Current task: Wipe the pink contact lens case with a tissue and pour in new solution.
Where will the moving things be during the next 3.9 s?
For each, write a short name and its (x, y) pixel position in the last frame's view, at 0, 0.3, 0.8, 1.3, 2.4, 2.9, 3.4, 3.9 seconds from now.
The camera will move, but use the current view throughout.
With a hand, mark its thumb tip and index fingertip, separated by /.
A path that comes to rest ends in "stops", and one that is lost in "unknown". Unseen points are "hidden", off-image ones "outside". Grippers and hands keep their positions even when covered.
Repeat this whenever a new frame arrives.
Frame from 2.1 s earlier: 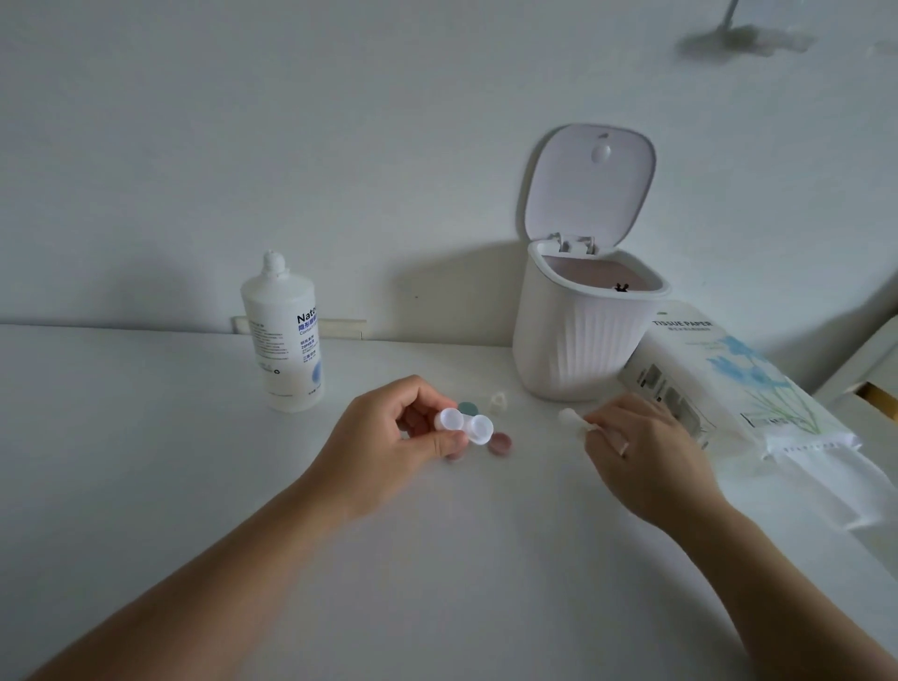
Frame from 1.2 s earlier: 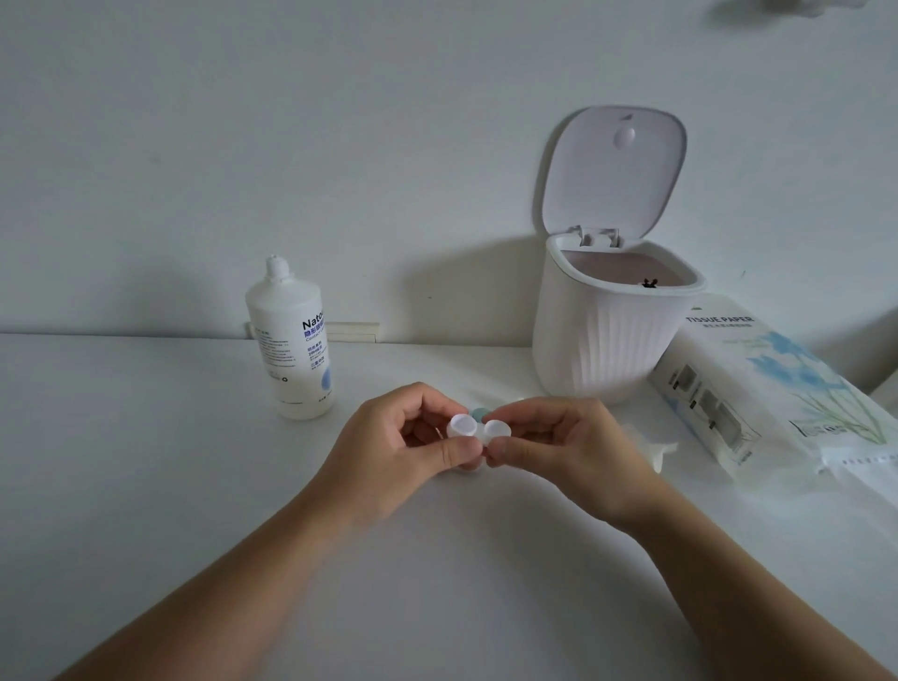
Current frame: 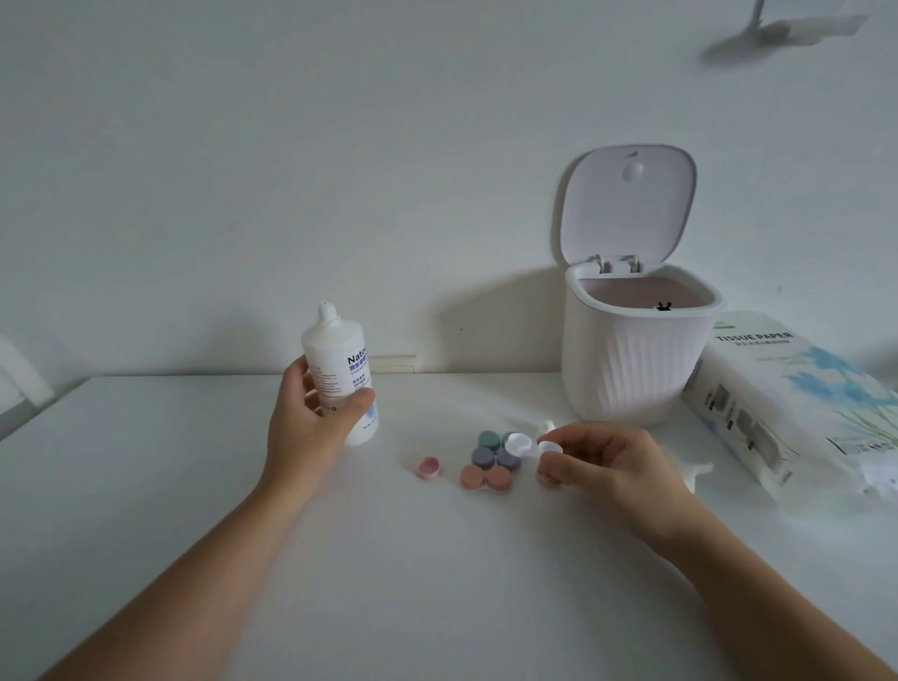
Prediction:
white lens solution bottle: (341, 378) (359, 383) (380, 401) (397, 408) (408, 420) stops
white lens case base: (533, 448) (533, 447) (524, 452) (513, 413) (498, 467) (492, 478) stops
left hand: (371, 397)/(333, 360) (381, 408)/(357, 367) (406, 440)/(385, 381) (416, 451)/(401, 387) (399, 451)/(409, 386) (396, 446)/(412, 389) (387, 442)/(410, 388) (382, 439)/(413, 388)
right hand: (540, 453)/(538, 455) (542, 456)/(536, 450) (535, 464)/(528, 450) (524, 427)/(520, 413) (512, 483)/(504, 457) (506, 491)/(497, 471) stops

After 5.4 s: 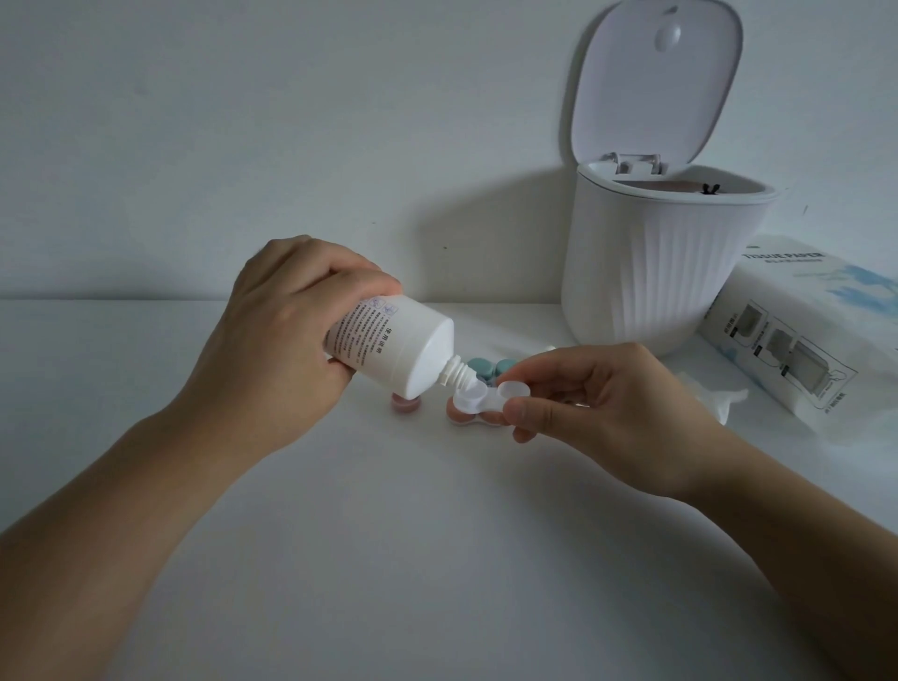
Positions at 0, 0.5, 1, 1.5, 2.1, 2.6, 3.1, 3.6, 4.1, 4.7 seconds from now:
white lens solution bottle: (375, 336) (375, 332) (373, 334) (373, 334) (366, 321) (340, 309) (321, 312) (327, 316) (334, 315) (338, 306)
white lens case base: (491, 397) (493, 395) (493, 395) (493, 395) (493, 397) (488, 443) (513, 476) (505, 476) (486, 470) (501, 407)
left hand: (334, 348)/(381, 290) (337, 347)/(381, 283) (338, 349)/(381, 289) (337, 350)/(381, 287) (372, 372)/(378, 282) (378, 327)/(341, 283) (338, 301)/(332, 294) (352, 313)/(333, 274) (364, 324)/(337, 280) (366, 355)/(335, 274)
right hand: (506, 406)/(492, 387) (505, 406)/(496, 395) (507, 404)/(496, 393) (502, 402)/(495, 384) (518, 407)/(494, 383) (504, 452)/(489, 424) (526, 484)/(508, 443) (513, 514)/(540, 482) (486, 504)/(497, 467) (505, 425)/(507, 412)

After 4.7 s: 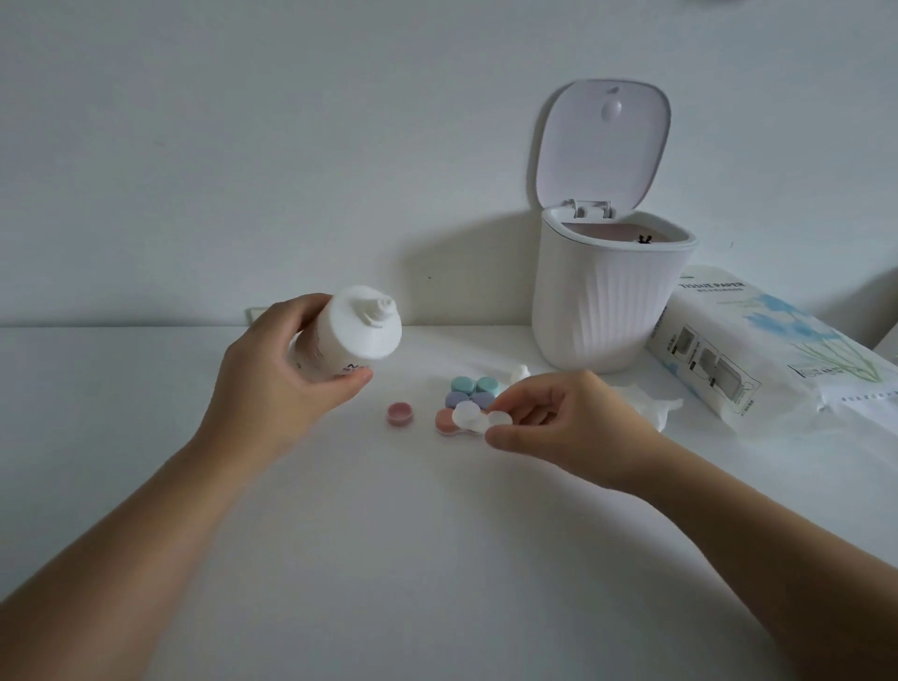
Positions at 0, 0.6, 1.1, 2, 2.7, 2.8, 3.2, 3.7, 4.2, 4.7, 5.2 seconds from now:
white lens solution bottle: (342, 337) (374, 364) (387, 376) (391, 372) (390, 370) (390, 370) (387, 368) (387, 367) (388, 364) (354, 335) (334, 335)
white lens case base: (481, 420) (496, 435) (498, 426) (489, 432) (490, 433) (489, 432) (489, 431) (491, 429) (492, 426) stops
left hand: (366, 378)/(340, 310) (383, 403)/(380, 332) (405, 416)/(400, 342) (382, 395)/(404, 337) (389, 385)/(405, 340) (388, 385)/(405, 340) (378, 385)/(403, 338) (378, 387)/(402, 338) (388, 397)/(401, 332) (378, 360)/(350, 303) (358, 345)/(334, 308)
right hand: (485, 434)/(487, 424) (514, 451)/(498, 431) (505, 441)/(504, 425) (497, 443)/(491, 428) (494, 444)/(489, 428) (494, 443)/(491, 430) (494, 443)/(491, 428) (498, 438)/(494, 424) (502, 435)/(498, 423) (502, 427)/(496, 411) (506, 428)/(498, 412)

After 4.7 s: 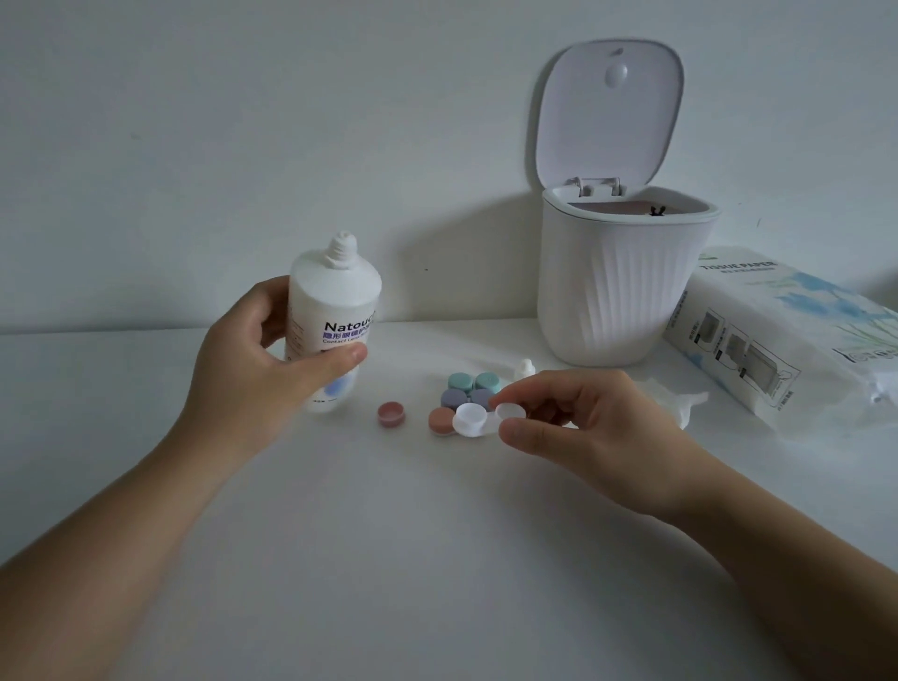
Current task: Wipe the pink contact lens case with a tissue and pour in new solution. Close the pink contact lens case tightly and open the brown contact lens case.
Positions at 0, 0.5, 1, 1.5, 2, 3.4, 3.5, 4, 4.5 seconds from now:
white lens solution bottle: (331, 326) (312, 327) stops
white lens case base: (490, 420) (491, 419) (490, 418) (485, 425) (474, 438) (469, 448) stops
pink lens case cap: hidden hidden hidden hidden hidden (506, 402) (498, 410) (491, 435) (493, 439)
left hand: (360, 354)/(329, 292) (339, 338)/(316, 300) (325, 318)/(250, 236) (452, 445)/(456, 401) (467, 461)/(467, 427) stops
right hand: (497, 425)/(491, 407) (501, 427)/(492, 408) (500, 427)/(493, 406) (496, 436)/(483, 415) (484, 458)/(474, 428) (512, 414)/(519, 398) (503, 426)/(520, 412) (486, 446)/(474, 420) (485, 463)/(479, 433)

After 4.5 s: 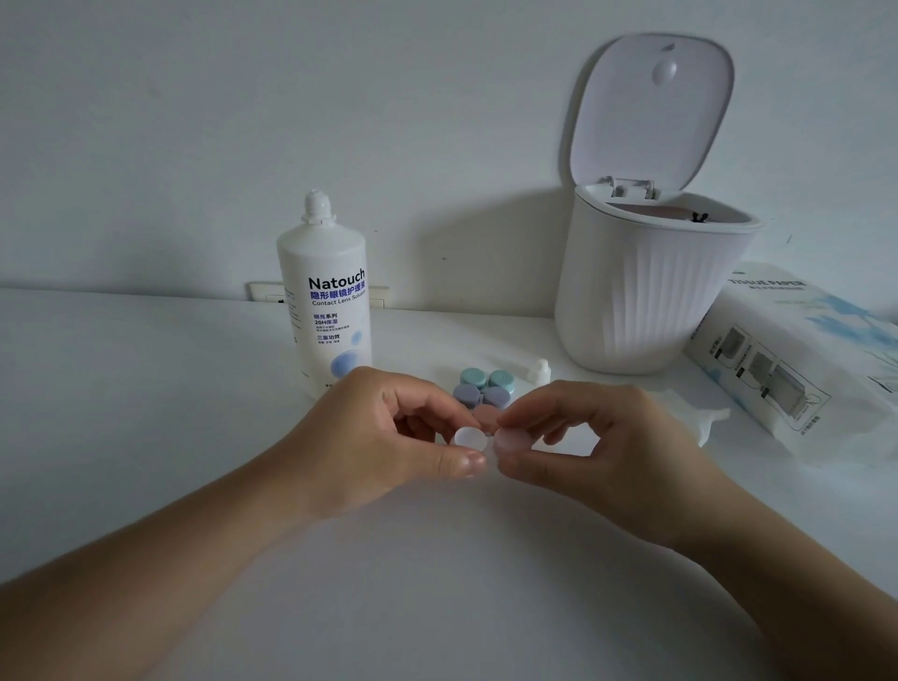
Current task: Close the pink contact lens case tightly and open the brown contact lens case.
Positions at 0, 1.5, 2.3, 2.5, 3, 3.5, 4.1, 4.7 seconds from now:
white lens case base: (488, 447) (493, 441) (487, 432) (489, 432) (503, 427) (501, 429) (498, 426) (493, 434)
pink lens case cap: (512, 441) (516, 434) (510, 429) (512, 429) (526, 423) (523, 427) (521, 425) (512, 429)
pink lens case cap: (403, 402) (403, 402) (403, 402) (403, 402) (403, 402) (414, 397) (460, 386) (479, 418)
left hand: (488, 467)/(486, 432) (490, 458)/(493, 427) (481, 450)/(481, 422) (483, 447)/(479, 423) (417, 395)/(430, 357) (423, 395)/(442, 368) (485, 407)/(452, 381) (494, 445)/(474, 406)
right hand: (502, 464)/(499, 433) (494, 463)/(513, 431) (500, 445)/(494, 422) (500, 447)/(495, 425) (511, 442)/(512, 419) (512, 445)/(513, 423) (506, 442)/(507, 421) (499, 447)/(496, 428)

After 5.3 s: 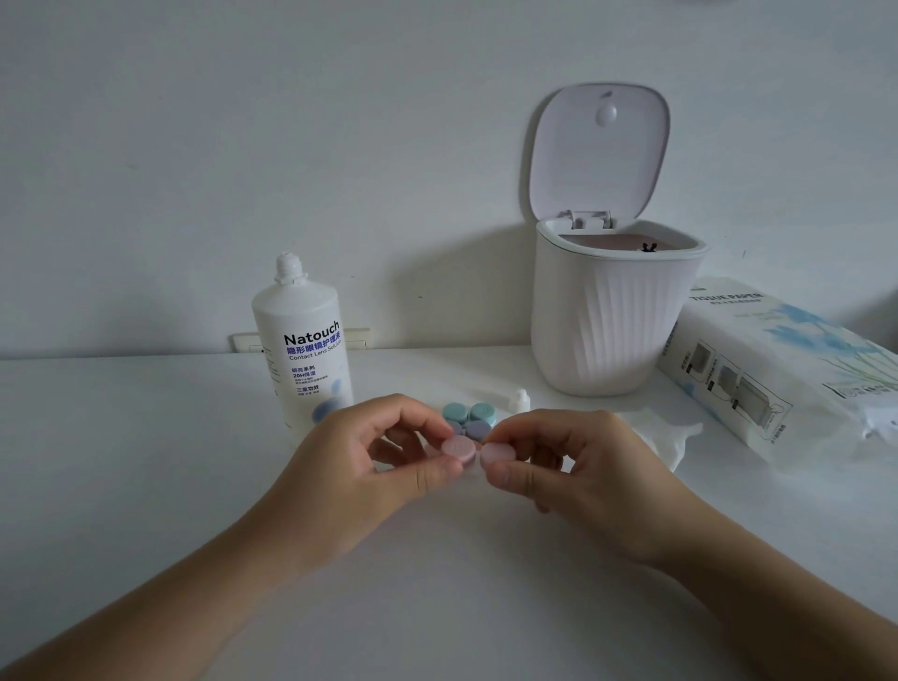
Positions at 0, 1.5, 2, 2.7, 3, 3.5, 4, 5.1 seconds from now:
white lens case base: (477, 461) (472, 471) (469, 485) (472, 500) (474, 498) (475, 481) (472, 501) (214, 508)
pink lens case cap: (497, 454) (493, 464) (490, 475) (494, 488) (494, 486) (495, 469) (493, 487) (229, 490)
pink lens case cap: (459, 448) (452, 463) (447, 480) (451, 498) (451, 496) (452, 478) (447, 495) (190, 510)
left hand: (464, 456)/(454, 434) (461, 481)/(466, 453) (467, 506)/(464, 481) (467, 532)/(468, 514) (469, 532)/(472, 506) (469, 510)/(467, 484) (464, 517)/(469, 504) (210, 525)/(198, 513)
right hand: (486, 470)/(485, 452) (482, 483)/(475, 461) (483, 494)/(470, 466) (479, 518)/(479, 494) (481, 515)/(481, 491) (479, 500)/(471, 461) (484, 523)/(467, 495) (465, 457)/(469, 439)

